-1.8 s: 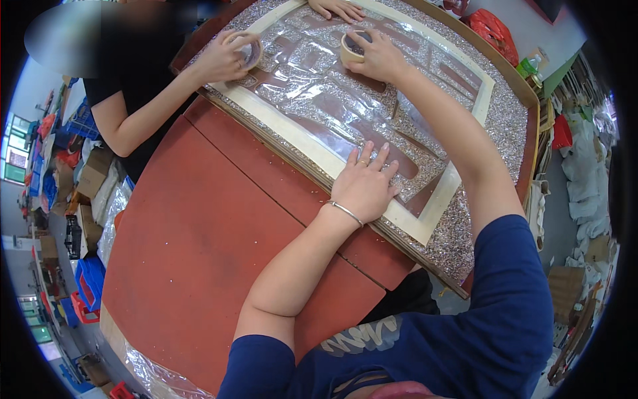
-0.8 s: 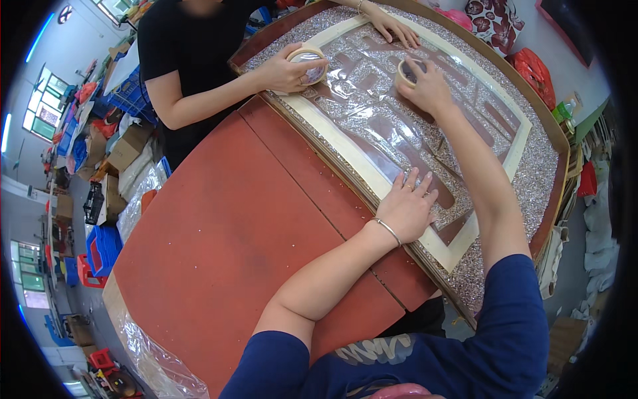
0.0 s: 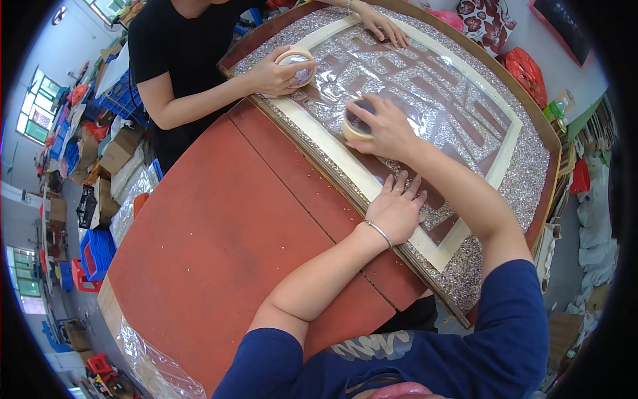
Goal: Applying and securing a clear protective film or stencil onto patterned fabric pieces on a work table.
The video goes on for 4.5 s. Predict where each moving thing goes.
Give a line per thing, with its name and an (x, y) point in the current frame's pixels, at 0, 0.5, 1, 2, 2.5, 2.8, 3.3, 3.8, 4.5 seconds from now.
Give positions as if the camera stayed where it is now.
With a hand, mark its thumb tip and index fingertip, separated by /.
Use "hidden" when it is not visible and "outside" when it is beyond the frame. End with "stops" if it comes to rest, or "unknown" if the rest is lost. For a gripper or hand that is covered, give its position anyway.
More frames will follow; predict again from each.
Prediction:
roll of masking tape: (361, 121) (412, 147) (378, 92) (416, 120) (449, 177) (429, 189) (417, 180) (418, 155) (479, 151)
left hand: (422, 216)/(423, 191) (421, 220)/(420, 191) (416, 220)/(415, 191) (419, 220)/(422, 196) (396, 201)/(391, 170) (370, 172)/(372, 157) (366, 167)/(369, 149) (390, 180)/(401, 160) (394, 194)/(386, 165)
right hand: (354, 145)/(349, 109) (416, 170)/(402, 133) (370, 102)/(373, 75) (409, 137)/(410, 100) (420, 195)/(429, 158) (397, 208)/(403, 168) (388, 182)/(398, 146) (375, 153)/(385, 130) (468, 158)/(477, 128)

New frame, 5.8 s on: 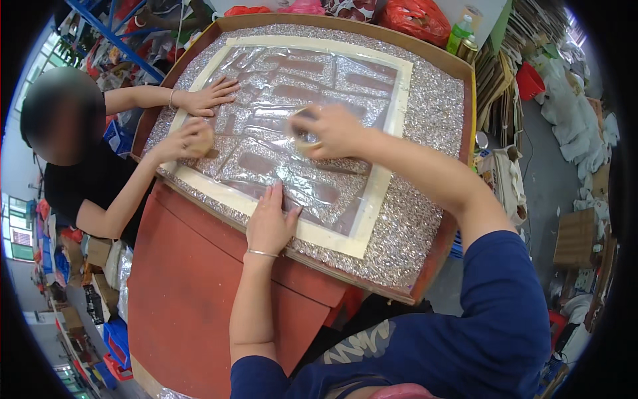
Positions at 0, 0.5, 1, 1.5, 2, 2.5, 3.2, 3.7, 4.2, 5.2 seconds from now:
roll of masking tape: (308, 133) (444, 109) stops
brown stencil with cream taped border: (291, 128) (291, 128) (297, 118) (292, 128) (316, 140) (299, 147) (314, 131) (341, 36) outside (317, 42)
clear film with rhinestone patterns: (287, 132) (287, 132) (297, 122) (297, 132) (328, 148) (302, 159) (318, 137) (349, 41) outside (317, 45)
left hand: (298, 208)/(276, 185) (298, 205)/(292, 195) (311, 200)/(311, 198) (308, 152)/(299, 155) (300, 52)/(325, 55) (325, 108)/(309, 100) (265, 161)/(229, 162) (262, 131)/(253, 135) outside (101, 131)/(129, 102)
right hand: (308, 148)/(296, 124) (412, 73)/(415, 72) (400, 48)/(403, 44) (370, 64)/(369, 60) (387, 59)/(378, 40) (379, 64)/(370, 45) outside unknown

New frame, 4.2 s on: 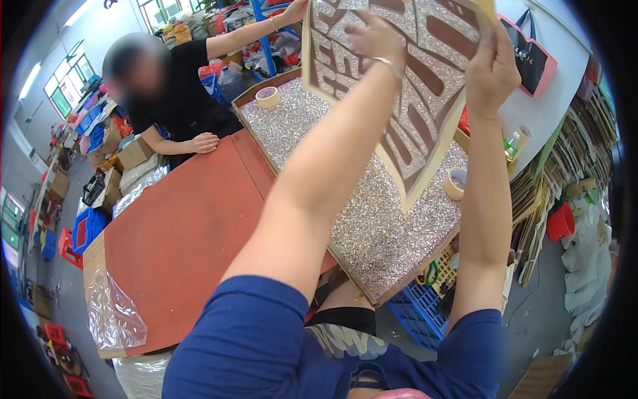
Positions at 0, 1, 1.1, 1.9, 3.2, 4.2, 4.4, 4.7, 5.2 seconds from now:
brown stencil with cream taped border: (409, 75) (391, 100) (380, 95) (192, 239) (220, 262) (204, 263) (203, 261) (204, 242) (197, 256)
clear film with rhinestone patterns: (411, 78) (390, 101) (379, 96) (175, 255) (172, 277) stops
left hand: (396, 10)/(405, 19) (303, 66)/(300, 67) (278, 73)/(276, 73) (145, 306)/(136, 287) (172, 343)/(163, 336) (166, 335)/(167, 337) (170, 334)/(169, 336) (165, 336)/(164, 335) (184, 305)/(181, 297)
right hand: (484, 31)/(486, 15) (463, 101)/(451, 97) (444, 113)/(431, 111) (272, 231)/(277, 227) (200, 339)/(184, 316) (169, 323)/(173, 324) (177, 295)/(181, 298) (214, 223)/(213, 224) (180, 321)/(172, 306)

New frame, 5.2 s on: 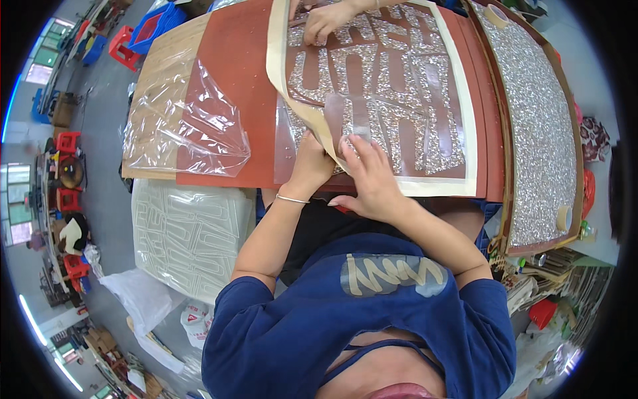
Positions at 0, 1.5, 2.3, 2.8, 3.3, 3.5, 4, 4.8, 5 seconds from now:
brown stencil with cream taped border: (374, 95) (377, 78) (365, 83) (374, 82) (379, 61) (395, 16) (379, 53) (368, 68) (367, 64)
left hand: (341, 146)/(341, 134) (362, 159)/(355, 131) (280, 111)/(286, 100) (313, 111)/(324, 111) (371, 147)/(369, 131) (381, 160)/(393, 142) (363, 102)/(368, 89) (376, 81)/(378, 69) (378, 79)/(379, 68)
right hand: (349, 172)/(353, 147) (371, 159)/(375, 152) (385, 113)/(384, 106) (402, 124)/(405, 113) (417, 141)/(413, 135) (479, 35)/(479, 38) (458, 142)/(454, 134) (402, 83)/(405, 83) (398, 83)/(400, 84)

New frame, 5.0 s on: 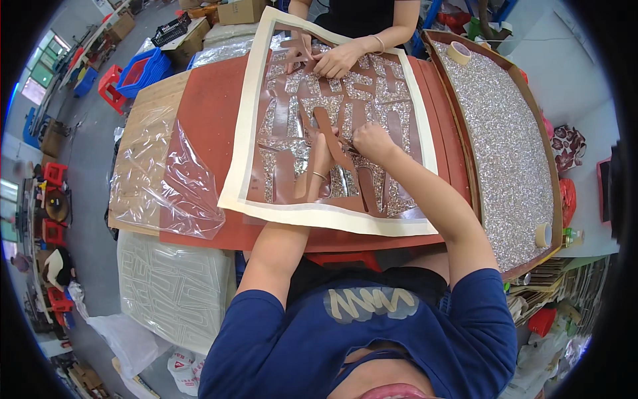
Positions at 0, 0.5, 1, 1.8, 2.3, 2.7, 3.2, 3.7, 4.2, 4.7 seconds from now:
brown stencil with cream taped border: (331, 125) (332, 128) (342, 136) (344, 137) (343, 137) (345, 143) (343, 140) (345, 131) (361, 109) (427, 33)
left hand: (342, 139)/(343, 127) (365, 143)/(361, 134) (377, 164)/(380, 159) (364, 173)/(373, 152) (366, 173)/(375, 152) (372, 176)/(378, 154) (374, 176)/(375, 152) (382, 161)/(368, 137) (398, 203)/(392, 171) (400, 202)/(394, 172)
right hand: (361, 141)/(364, 141) (389, 142)/(391, 118) (413, 198)/(411, 188) (412, 201)/(412, 197) (416, 198)/(413, 195) (413, 200)/(413, 196) (413, 195)/(414, 191) (415, 235)/(423, 203) (477, 117)/(484, 115) (545, 8)/(547, 10)

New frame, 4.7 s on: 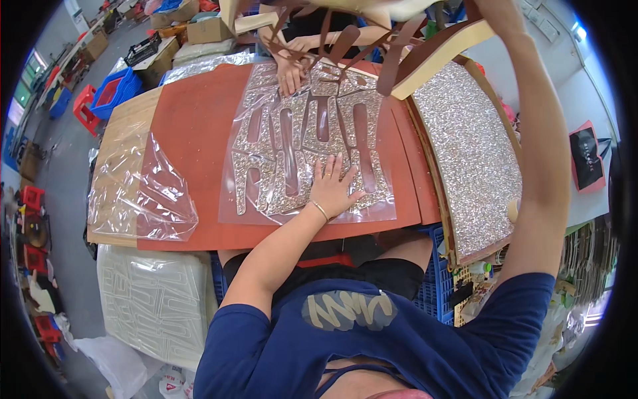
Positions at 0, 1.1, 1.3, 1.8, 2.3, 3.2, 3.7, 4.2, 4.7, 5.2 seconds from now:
brown stencil with cream taped border: (369, 35) (413, 101) (393, 110) (396, 117) (368, 129) (318, 126) (326, 105) (347, 139) (442, 100) (447, 128)
left hand: (362, 193)/(353, 166) (355, 205)/(345, 172) (354, 204)/(347, 175) (353, 202)/(342, 171) (345, 198)/(344, 163) (352, 198)/(340, 167) (354, 204)/(343, 172) (352, 204)/(345, 170) (354, 203)/(342, 171) (356, 192)/(339, 162)
right hand: outside (516, 47)/(519, 47) (496, 48)/(501, 48) (487, 81)/(486, 74) (486, 94)/(488, 90) (452, 110)/(457, 108) (461, 92)/(465, 91) (462, 109)/(466, 104) (546, 126)/(544, 121) (507, 177)/(507, 166)

